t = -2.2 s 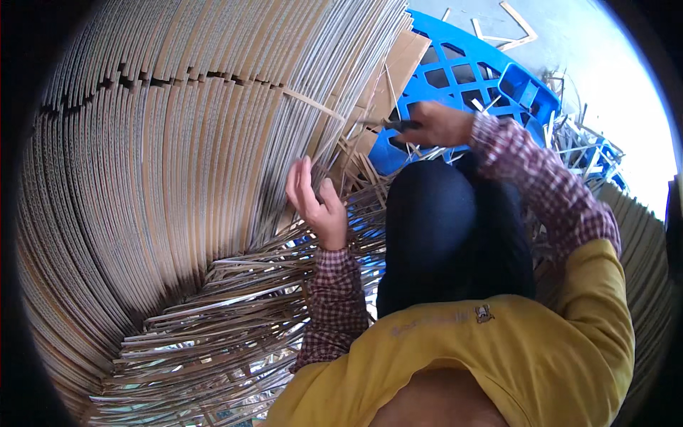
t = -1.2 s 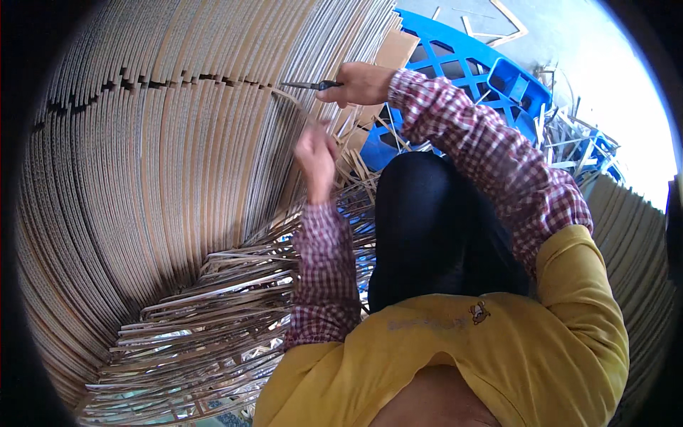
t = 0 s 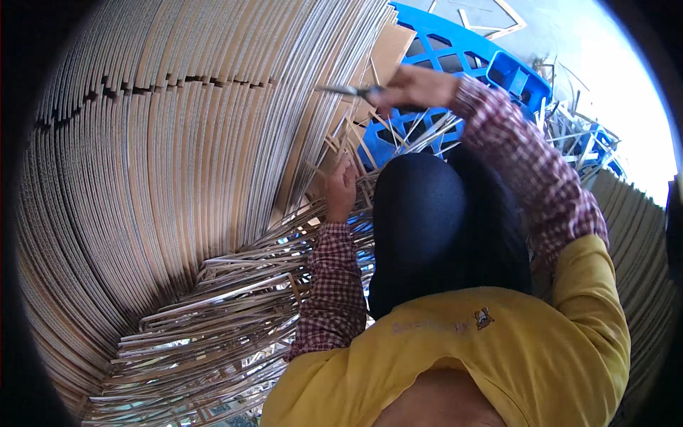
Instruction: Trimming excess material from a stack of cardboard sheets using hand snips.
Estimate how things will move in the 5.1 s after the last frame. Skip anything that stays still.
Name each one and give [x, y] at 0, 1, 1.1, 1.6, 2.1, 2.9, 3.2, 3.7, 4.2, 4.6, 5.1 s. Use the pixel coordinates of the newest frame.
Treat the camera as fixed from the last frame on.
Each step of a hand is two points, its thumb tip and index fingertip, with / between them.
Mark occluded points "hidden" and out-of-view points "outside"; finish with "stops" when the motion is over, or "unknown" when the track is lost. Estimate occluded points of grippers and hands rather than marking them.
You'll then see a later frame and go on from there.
black-handled needle-nose snips: [357, 92] [437, 89] [418, 107] [425, 142] [349, 108] [415, 142] [363, 107] [333, 88] [396, 142] [351, 98] [334, 88]
left hand: [355, 168]/[350, 156] [340, 153]/[332, 140] [342, 154]/[336, 143] [330, 155]/[315, 137] [336, 160]/[326, 148] [337, 150]/[326, 134] [349, 161]/[347, 148] [344, 170]/[335, 159] [356, 158]/[351, 145] [342, 163]/[330, 149] [365, 164]/[360, 153]
right hand: [373, 105]/[393, 116] [440, 108]/[455, 107] [429, 122]/[444, 121] [429, 149]/[442, 144] [347, 120]/[370, 124] [412, 157]/[430, 156] [371, 116]/[394, 120] [334, 97]/[357, 108] [404, 149]/[423, 154] [352, 112]/[372, 123] [337, 105]/[358, 112]

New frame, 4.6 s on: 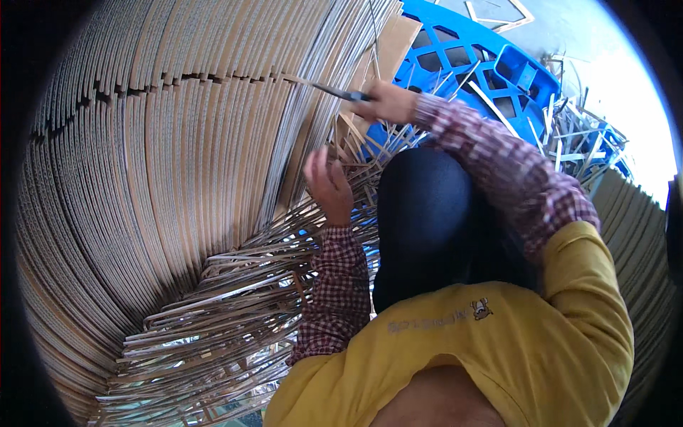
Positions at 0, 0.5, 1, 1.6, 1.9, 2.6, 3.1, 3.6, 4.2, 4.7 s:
black-handled needle-nose snips: [348, 95] [329, 85] [345, 88] [335, 89] [388, 124] [412, 144] [417, 139] [350, 102] [340, 86] [348, 95]
left hand: [340, 162]/[327, 147] [364, 161]/[358, 150] [364, 162]/[360, 154] [341, 149]/[326, 134] [338, 145]/[322, 130] [370, 157]/[367, 146] [343, 145]/[324, 130] [334, 142]/[313, 127] [367, 161]/[364, 158] [340, 142]/[330, 129]
right hand: [349, 110]/[370, 119] [333, 102]/[355, 108] [352, 101]/[372, 106] [336, 104]/[361, 106] [403, 140]/[412, 132] [423, 153]/[429, 147] [419, 150]/[438, 148] [349, 115]/[370, 116] [346, 103]/[367, 102] [352, 109]/[374, 107]

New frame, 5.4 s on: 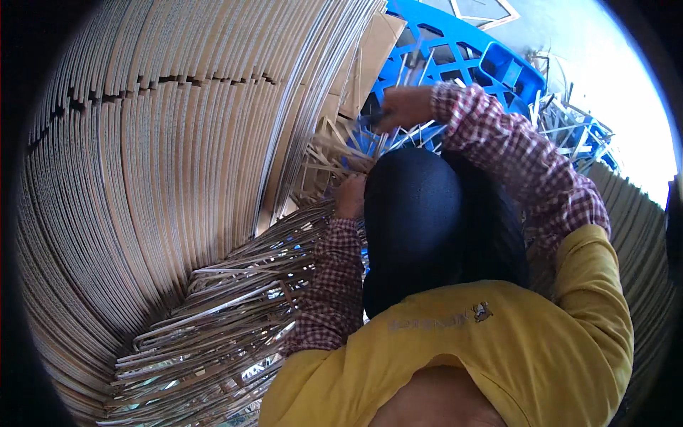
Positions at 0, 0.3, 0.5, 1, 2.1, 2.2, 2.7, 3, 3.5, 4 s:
black-handled needle-nose snips: [376, 117] [340, 95] [337, 94] [328, 94] [432, 155] [426, 151] [333, 94] [387, 123] [394, 126] [330, 97]
left hand: [367, 184]/[365, 177] [359, 158]/[347, 143] [357, 141]/[350, 124] [359, 155]/[354, 145] [348, 130]/[335, 114] [358, 136]/[350, 121] [339, 139]/[327, 126] [360, 156]/[356, 145] [337, 139]/[325, 124] [320, 135]/[306, 122]
right hand: [375, 133]/[393, 128] [345, 107]/[361, 109] [429, 156]/[436, 149] [330, 108]/[348, 108] [424, 141]/[423, 130] [431, 153]/[434, 147] [343, 110]/[362, 108] [393, 139]/[402, 129] [386, 134]/[404, 131] [336, 108]/[353, 111]

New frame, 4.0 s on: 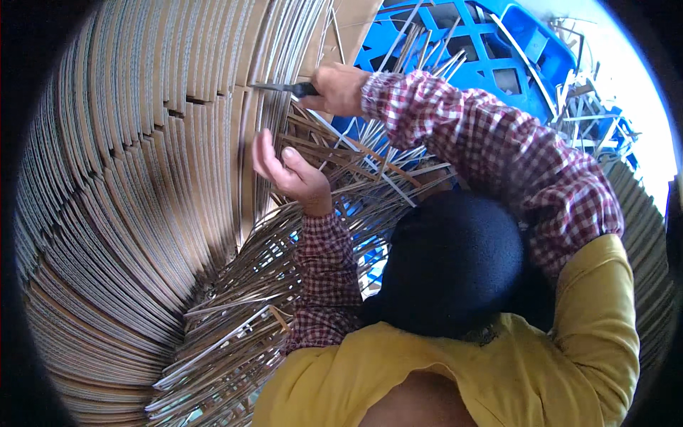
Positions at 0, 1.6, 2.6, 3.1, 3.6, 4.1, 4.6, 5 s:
black-handled needle-nose snips: [295, 89] [282, 92] [268, 95] [349, 100] [342, 102] [328, 100] [391, 138] [302, 86]
left hand: [285, 150]/[266, 132] [337, 139]/[324, 130] [319, 149]/[311, 137] [342, 143]/[336, 130] [327, 139]/[314, 125] [312, 139]/[297, 123] [339, 138]/[334, 122] [347, 136]/[340, 123]
right hand: [304, 105]/[329, 101] [295, 113]/[308, 101] [275, 116]/[290, 112] [362, 118]/[379, 113] [348, 119]/[367, 115] [337, 116]/[359, 113] [398, 150]/[411, 142] [312, 107]/[328, 99]

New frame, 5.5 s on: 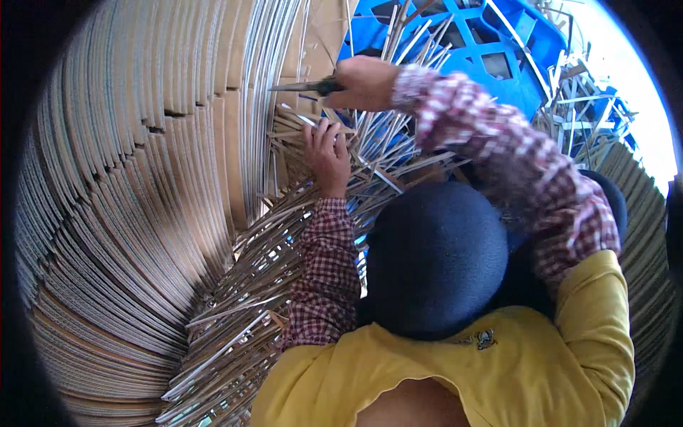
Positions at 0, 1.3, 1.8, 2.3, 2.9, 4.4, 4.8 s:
black-handled needle-nose snips: [318, 86] [395, 118] [387, 73] [289, 95] [377, 135] [339, 95] [313, 99]
left hand: [341, 134]/[337, 125] [322, 133]/[311, 119] [332, 135]/[326, 129] [334, 134]/[327, 128] [341, 148]/[337, 143] [342, 142]/[336, 136] [338, 146]/[322, 134]
right hand: [330, 107]/[352, 97] [390, 128]/[401, 119] [392, 88]/[408, 85] [294, 111]/[313, 104] [387, 142]/[400, 130] [346, 119]/[369, 112] [322, 117]/[338, 115]

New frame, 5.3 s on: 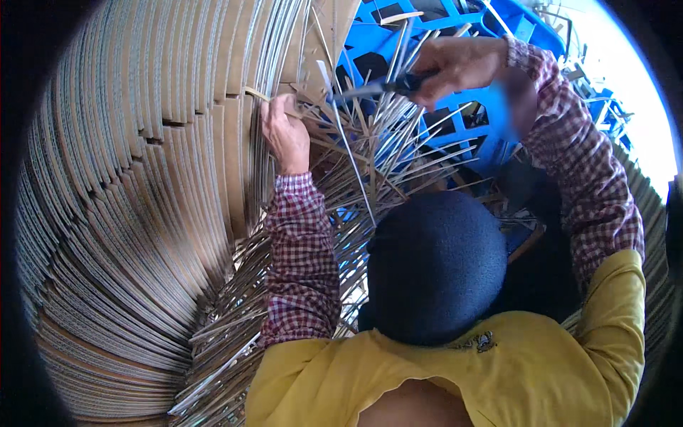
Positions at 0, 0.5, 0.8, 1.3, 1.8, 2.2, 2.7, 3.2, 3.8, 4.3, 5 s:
black-handled needle-nose snips: [393, 85] [303, 86] [396, 134] [300, 80] [377, 102] [297, 95] [286, 93] [323, 97] [340, 90] [296, 90] [268, 101]
left hand: [287, 108]/[288, 97] [372, 160]/[368, 131] [342, 144]/[330, 124] [353, 146]/[344, 130] [353, 133]/[341, 117] [351, 137]/[342, 125] [344, 138]/[333, 127] [349, 140]/[344, 135] [333, 146]/[326, 135] [354, 140]/[343, 136] [332, 143]/[313, 132]
right hand: [408, 107]/[424, 105] [310, 104]/[325, 99] [407, 143]/[414, 134] [302, 97]/[328, 91] [392, 111]/[407, 102] [307, 112]/[324, 103] [312, 112]/[316, 103] [341, 118]/[352, 106] [354, 106]/[361, 97] [308, 112]/[322, 100] [298, 119]/[306, 115]

